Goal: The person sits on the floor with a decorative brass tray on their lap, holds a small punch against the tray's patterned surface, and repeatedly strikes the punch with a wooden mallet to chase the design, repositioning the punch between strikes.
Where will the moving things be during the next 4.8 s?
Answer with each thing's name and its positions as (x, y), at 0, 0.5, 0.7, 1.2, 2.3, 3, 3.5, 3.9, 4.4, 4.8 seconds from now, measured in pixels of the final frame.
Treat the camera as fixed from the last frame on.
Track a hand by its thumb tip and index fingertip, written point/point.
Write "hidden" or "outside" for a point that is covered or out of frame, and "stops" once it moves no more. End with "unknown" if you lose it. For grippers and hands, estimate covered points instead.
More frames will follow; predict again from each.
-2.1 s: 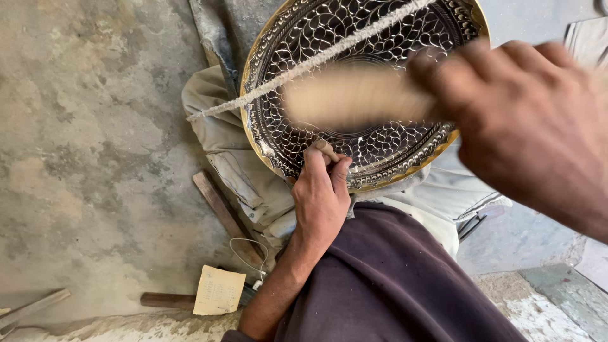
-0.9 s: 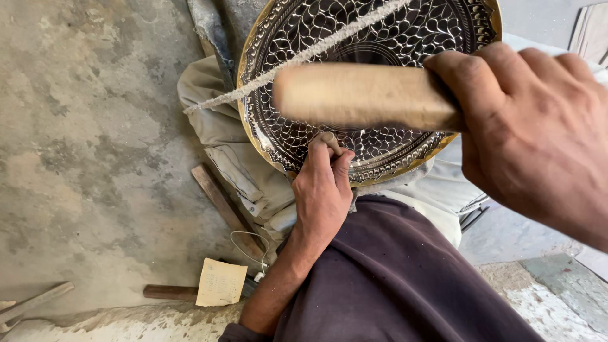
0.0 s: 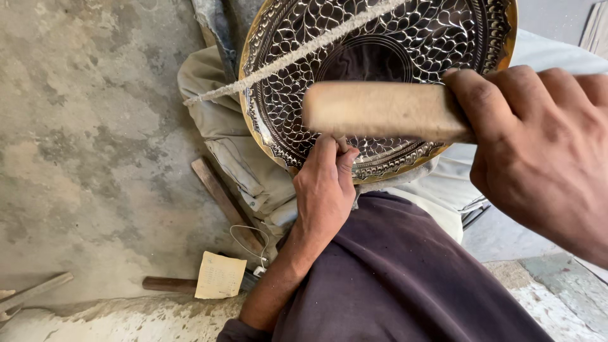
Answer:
wooden mallet stick: (447, 113) (462, 125) (471, 107) (435, 87) (434, 91) (476, 112) (457, 96) (452, 107) (454, 112) (496, 51)
small metal punch: (342, 143) (330, 146) (325, 147) (331, 142) (334, 138) (339, 143) (344, 141) (344, 141) (344, 141) (349, 137)
left hand: (355, 146)/(341, 146) (352, 151)/(342, 135) (343, 149)/(328, 143) (348, 145)/(331, 143) (350, 144)/(335, 137) (355, 144)/(343, 138) (361, 142)/(346, 141) (359, 145)/(345, 139) (360, 142)/(344, 146) (367, 143)/(351, 139)
right hand: (493, 123)/(462, 78) (500, 131)/(473, 89) (505, 119)/(480, 79) (472, 82)/(431, 41) (484, 96)/(445, 54) (512, 116)/(483, 71) (498, 98)/(468, 44) (489, 104)/(462, 62) (494, 117)/(466, 71) (533, 89)/(497, 40)

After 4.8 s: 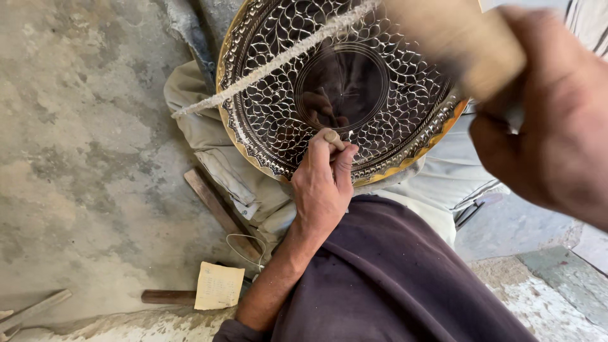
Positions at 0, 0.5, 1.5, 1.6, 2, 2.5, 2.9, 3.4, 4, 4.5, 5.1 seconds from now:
wooden mallet stick: (470, 52) (456, 123) (535, 138) (530, 134) (524, 135) (516, 136) (511, 71) (498, 52) (421, 34) (433, 25) (456, 34)
small metal punch: (336, 142) (313, 142) (274, 142) (269, 141) (252, 144) (317, 97) (322, 111) (326, 112) (331, 113) (334, 115) (336, 115)
left hand: (354, 147)/(339, 144) (342, 149)/(333, 134) (285, 135)/(277, 137) (277, 139)/(270, 139) (276, 149)/(256, 134) (338, 99)/(322, 86) (344, 111)/(332, 108) (347, 115)/(335, 105) (351, 113)/(343, 112) (353, 115)/(343, 113) (355, 116)/(345, 113)
right hand: (509, 87)/(470, 42) (495, 116)/(463, 81) (497, 125)/(513, 123) (492, 125)/(509, 123) (488, 128)/(500, 127) (483, 138)/(505, 125) (511, 85)/(516, 21) (463, 68)/(416, 15) (456, 68)/(421, 7) (453, 53)/outside (471, 43)/outside

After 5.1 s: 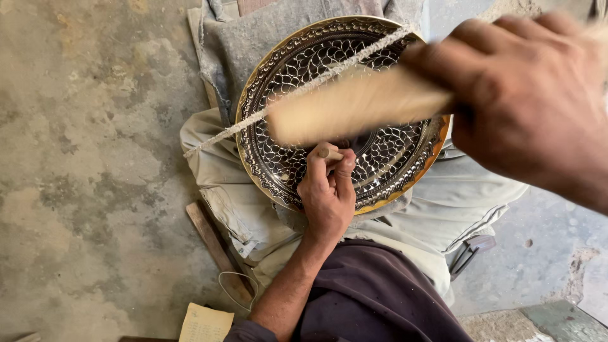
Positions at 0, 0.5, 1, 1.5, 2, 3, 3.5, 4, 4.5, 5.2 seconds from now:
wooden mallet stick: (427, 89) (427, 85) (429, 92) (432, 103) (449, 151) (468, 138) (487, 125) (534, 112) (485, 138) (539, 123)
small metal punch: (333, 155) (330, 155) (330, 156) (333, 161) (341, 162) (358, 164) (361, 159) (365, 160) (367, 165) (379, 160)
left hand: (349, 157)/(340, 154) (347, 155)/(336, 149) (346, 158)/(338, 150) (349, 161)/(341, 159) (339, 166)/(327, 149) (366, 170)/(364, 155) (363, 170)/(367, 150) (367, 173)/(370, 148) (367, 172)/(373, 144) (370, 174)/(381, 147)
right hand: (441, 97)/(416, 62) (440, 97)/(413, 53) (434, 91)/(415, 59) (456, 101)/(425, 77) (474, 141)/(443, 114) (508, 147)/(478, 110) (493, 135)/(486, 86) (497, 140)/(495, 108) (511, 141)/(485, 119) (494, 151)/(490, 135)

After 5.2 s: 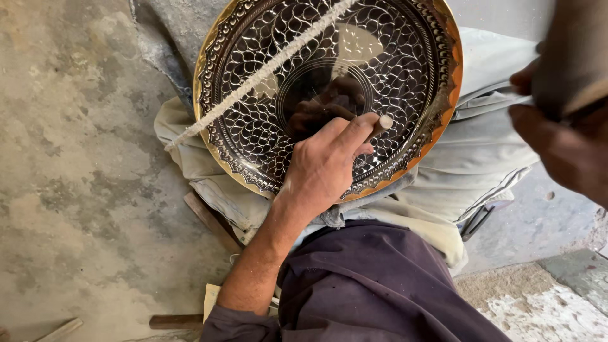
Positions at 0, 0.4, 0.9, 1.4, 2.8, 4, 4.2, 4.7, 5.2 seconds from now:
wooden mallet stick: (575, 62) (523, 96) (522, 103) (510, 104) (472, 53) (446, 96) (444, 95) (450, 92) (443, 75)
small metal punch: (379, 127) (380, 129) (380, 131) (375, 131) (333, 139) stops
left hand: (370, 143)/(379, 113) (360, 140)/(383, 110) (359, 139)/(384, 114) (359, 139)/(382, 115) (357, 145)/(344, 139) (355, 146)/(346, 143) (355, 146)/(345, 144) (355, 145)/(343, 142) (354, 144)/(340, 140)
right hand: (515, 103)/(510, 84) (511, 114)/(518, 76) (524, 111)/(508, 79) (509, 113)/(524, 79) (490, 103)/(470, 28) (502, 107)/(438, 65) (498, 101)/(445, 61) (506, 91)/(443, 44) (488, 80)/(452, 23)

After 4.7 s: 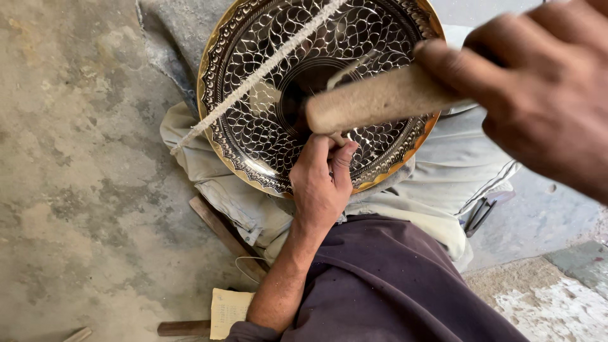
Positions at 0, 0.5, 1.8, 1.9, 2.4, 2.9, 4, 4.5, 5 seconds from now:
wooden mallet stick: (442, 85) (434, 69) (447, 96) (450, 92) (452, 92) (455, 83) (443, 95) (450, 88) (468, 82)
small metal punch: (338, 140) (336, 137) (341, 147) (338, 137) (340, 140) (340, 141) (343, 148) (337, 141) (321, 141)
left hand: (354, 143)/(343, 141) (353, 141)/(340, 139) (356, 145)/(344, 139) (355, 145)/(341, 139) (356, 147)/(343, 138) (357, 147)/(341, 142) (355, 149)/(343, 133) (352, 147)/(340, 138) (338, 147)/(328, 142)
right hand: (496, 82)/(433, 40) (477, 72)/(439, 19) (502, 94)/(454, 55) (498, 91)/(455, 43) (485, 96)/(453, 50) (498, 82)/(447, 51) (490, 78)/(441, 45) (485, 87)/(453, 25) (514, 88)/(467, 50)

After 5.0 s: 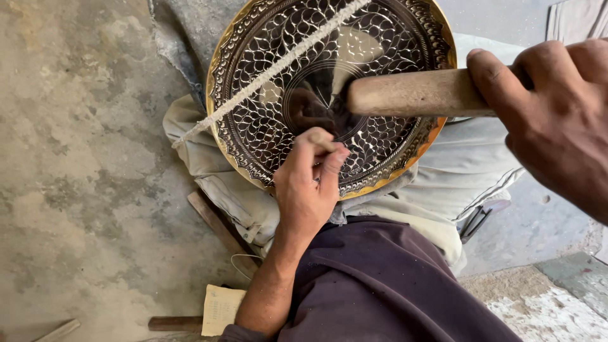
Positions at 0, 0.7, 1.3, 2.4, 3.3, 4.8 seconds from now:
wooden mallet stick: (475, 92) (466, 71) (479, 57) (453, 66) (444, 84) (447, 86)
small metal punch: (325, 143) (341, 146) stops
left hand: (342, 150)/(333, 144) (355, 153)/(344, 142) (356, 150)/(346, 135) (353, 146)/(342, 131) (356, 146)/(346, 134) (352, 146)/(341, 132)
right hand: (520, 101)/(475, 61) (496, 96)/(472, 56) (497, 103)/(459, 51) (495, 74)/(439, 46) (478, 80)/(443, 56) (500, 107)/(456, 65)

